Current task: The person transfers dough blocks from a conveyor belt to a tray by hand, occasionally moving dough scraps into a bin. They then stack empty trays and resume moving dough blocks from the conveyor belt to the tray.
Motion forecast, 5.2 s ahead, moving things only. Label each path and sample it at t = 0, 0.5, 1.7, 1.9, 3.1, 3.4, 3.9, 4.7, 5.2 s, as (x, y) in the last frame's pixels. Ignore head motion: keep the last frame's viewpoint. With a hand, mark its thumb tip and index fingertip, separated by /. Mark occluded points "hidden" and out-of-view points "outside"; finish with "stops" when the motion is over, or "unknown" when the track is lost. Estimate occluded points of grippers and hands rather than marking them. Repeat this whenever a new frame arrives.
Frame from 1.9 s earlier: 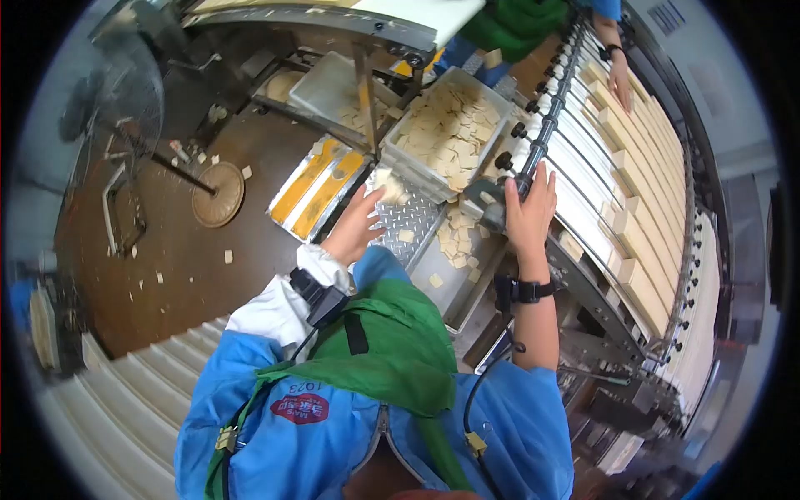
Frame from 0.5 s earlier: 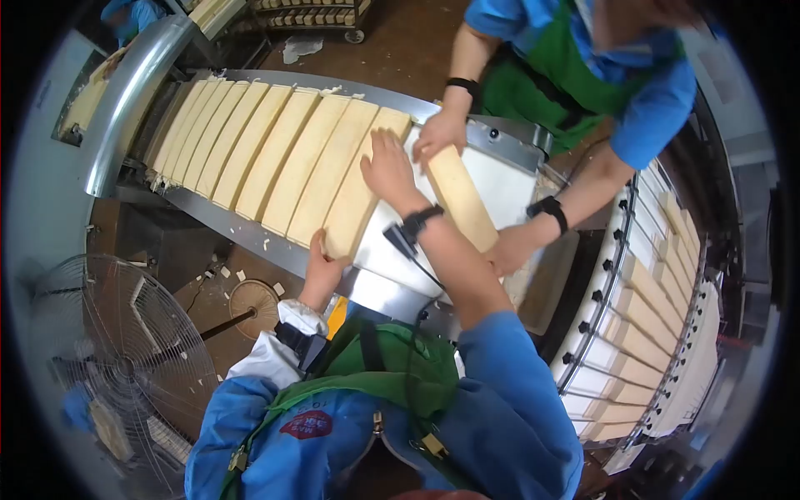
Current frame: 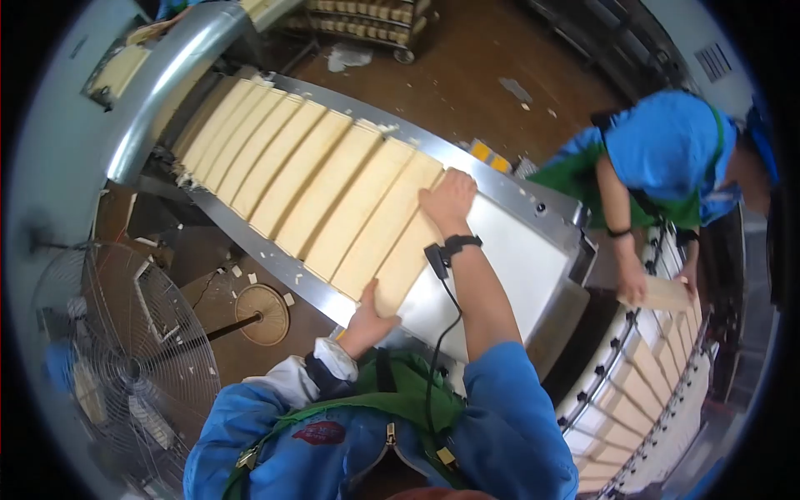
long pale dough block: (412, 250) (469, 300) (578, 447) (583, 449) (594, 453) stops
long pale dough block: (386, 225) (386, 225) (386, 225) (386, 225) (386, 225) (426, 259) (440, 272) (564, 439) (556, 497)
left hand: (397, 319)/(371, 281) (412, 325)/(415, 281) (568, 452)/(577, 436) (567, 444)/(580, 432) (397, 350)/(377, 318) (403, 326)/(386, 285) (419, 334)/(403, 296) (516, 420)/(543, 398) outside/(538, 484)
right hand: (426, 189)/(449, 173) (497, 315)/(532, 277) (604, 441)/(597, 449) (604, 446)/(606, 453) (485, 328)/(502, 303) (441, 211)/(460, 185) (466, 214)/(487, 201) (567, 447)/(588, 438) (553, 492)/(568, 479)

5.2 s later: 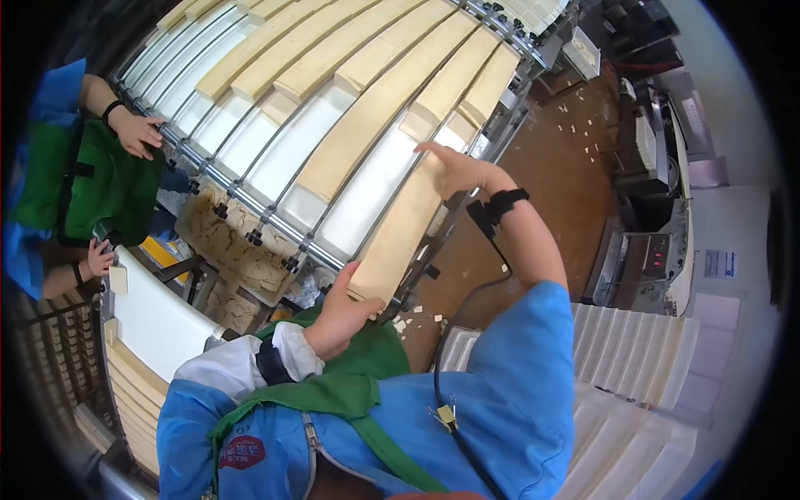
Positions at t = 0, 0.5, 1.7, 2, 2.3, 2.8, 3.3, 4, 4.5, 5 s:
long pale dough block: (400, 231) (417, 200) (449, 136) stops
long pale dough block: (154, 401) (154, 401) (154, 401) (158, 376) (164, 375) (165, 348) (183, 343) (367, 218) (368, 210) (382, 188)
left hand: (383, 302)/(365, 264) (381, 255)/(369, 243) (213, 385)/(206, 375) (195, 416)/(187, 419) (186, 418)/(180, 416) (182, 412)/(170, 407) (178, 390)/(161, 387) (311, 297)/(290, 250) (324, 258)/(309, 235) (340, 229)/(336, 218)
right hand: (438, 192)/(423, 157) (437, 122)/(460, 118) (197, 331)/(169, 321) (137, 405)/(121, 395) (128, 382)/(111, 363) (122, 349)/(107, 330) (157, 325)/(146, 321) (400, 179)/(372, 145) (378, 122)/(414, 117) (357, 209)/(359, 157)

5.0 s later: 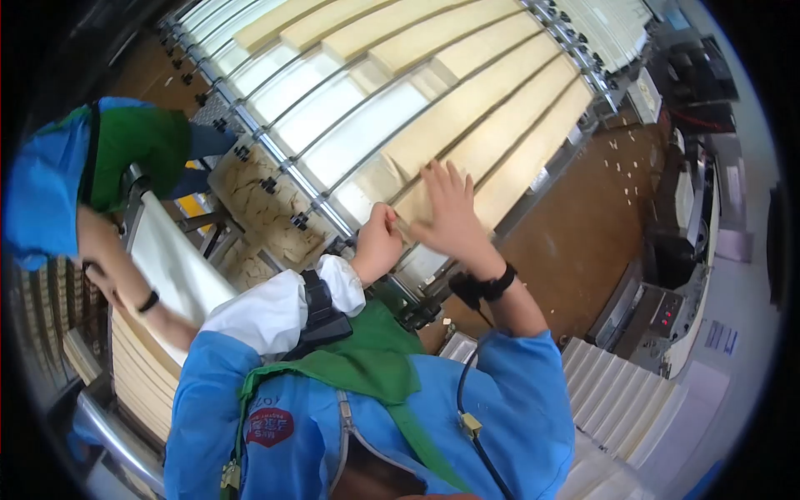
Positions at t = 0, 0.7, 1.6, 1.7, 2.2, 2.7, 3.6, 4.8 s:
long pale dough block: (431, 190) (507, 143) (507, 143) (507, 143) (507, 143) (507, 143) (507, 143) hidden
long pale dough block: (150, 355) (150, 355) (163, 337) (162, 334) (189, 310) (256, 213) (369, 130) (437, 84)
left hand: (392, 231)/(391, 219) (193, 331)/(182, 328) (179, 374)/(171, 373) (176, 375)/(169, 373) (185, 358)/(165, 344) (209, 285)/(184, 254) (324, 161)/(307, 150) (193, 377)/(185, 384)
right hand: (417, 218)/(431, 167) (276, 245)/(249, 209) (123, 329)/(113, 315) (123, 325)/(114, 309) (184, 306)/(155, 279) (289, 187)/(270, 148) (405, 70)/(439, 61) (142, 362)/(125, 353)

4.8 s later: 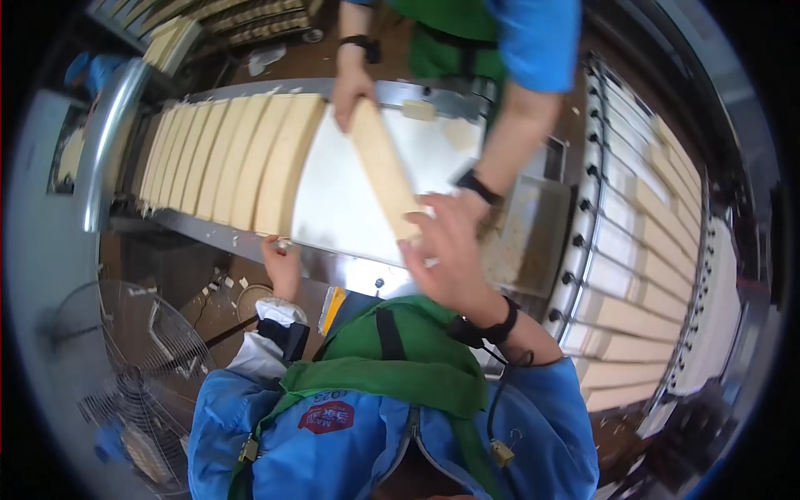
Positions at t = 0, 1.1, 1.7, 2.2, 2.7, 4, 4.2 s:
long pale dough block: (288, 165) (368, 190) (443, 217) (590, 268) (594, 268) (638, 289) (638, 289)
left hand: (294, 246)/(274, 237) (310, 236)/(297, 199) (399, 232)/(401, 196) (589, 287)/(603, 251) (596, 265)/(595, 242) (500, 214)/(492, 186) (393, 224)/(378, 203)
right hand: (405, 246)/(412, 217) (371, 133)/(409, 117) (514, 227)/(520, 203) (630, 289)/(633, 271) (637, 272)/(638, 288) (601, 278)/(607, 262) (594, 274)/(601, 259)

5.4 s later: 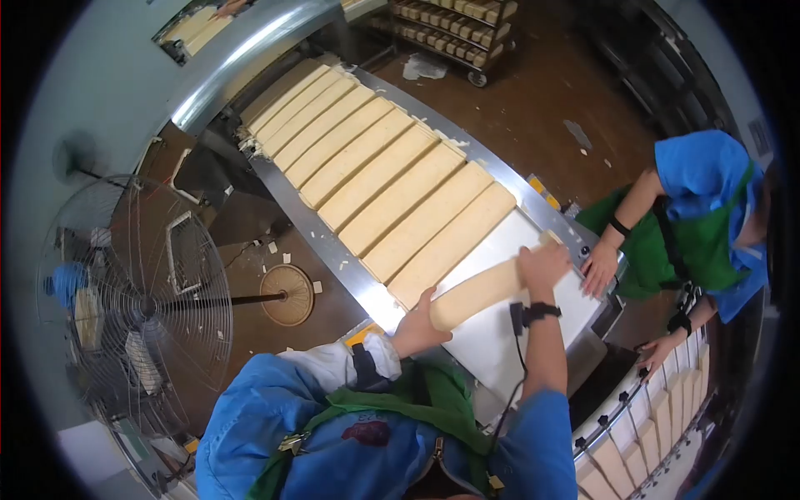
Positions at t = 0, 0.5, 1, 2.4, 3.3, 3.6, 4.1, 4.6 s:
long pale dough block: (481, 290) (525, 346) (626, 424) (631, 447) hidden hidden (628, 442) (628, 442)
long pale dough block: (428, 222) (428, 222) (428, 222) (428, 222) (455, 264) (473, 279) (502, 343) outside
left hand: (448, 333)/(431, 287) (471, 343)/(484, 312) (609, 427)/(630, 405) (516, 378)/(524, 358) (423, 316)/(412, 274) (439, 327)/(433, 285) (456, 337)/(473, 309) outside/(540, 492)
right hand: (528, 251)/(554, 245) (553, 367)/(568, 348) (628, 446)/(646, 431) (623, 422)/(631, 418) (482, 212)/(506, 199) (511, 232)/(538, 224) (530, 373)/(547, 355) outside

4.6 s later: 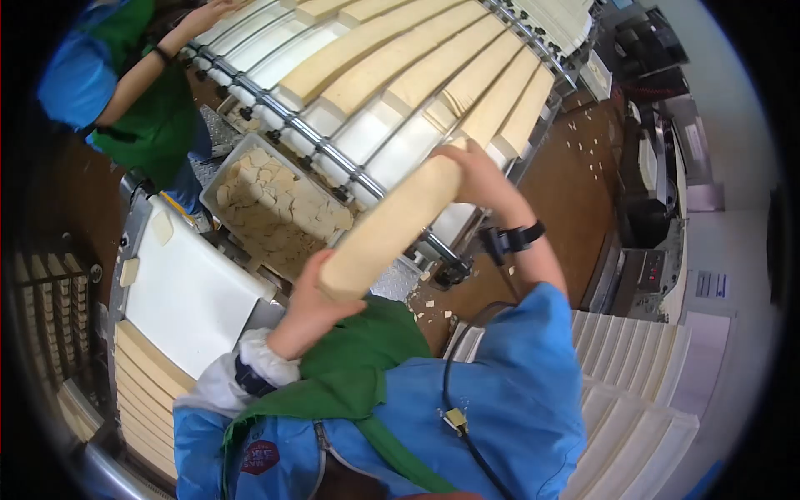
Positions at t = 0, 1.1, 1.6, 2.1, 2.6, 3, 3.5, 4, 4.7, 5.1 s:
long pale dough block: (391, 225) (511, 172) (507, 182) (514, 183) (452, 181) stops
long pale dough block: (152, 356) (152, 356) (152, 356) (152, 356) (152, 356) (152, 356) (172, 362) (186, 326) (246, 248) (331, 166)
small dough scrap: hidden (444, 241) (313, 235) (263, 241) hidden hidden hidden hidden hidden hidden
left hand: (362, 306)/(339, 253) (447, 248)/(436, 222) (298, 252)/(290, 223) (305, 259)/(296, 237) (240, 308)/(225, 295) (213, 397)/(199, 400) (205, 397)/(193, 395) (208, 381)/(182, 368) (228, 310)/(199, 286) (310, 219)/(274, 181)
right hand: (445, 191)/(434, 157) (464, 240)/(457, 231) (465, 246)/(461, 240) (465, 247)/(459, 241) (369, 241)/(358, 237) (164, 354)/(148, 350) (133, 351)/(120, 332) (159, 287)/(156, 260) (281, 215)/(260, 186) (386, 135)/(360, 108)

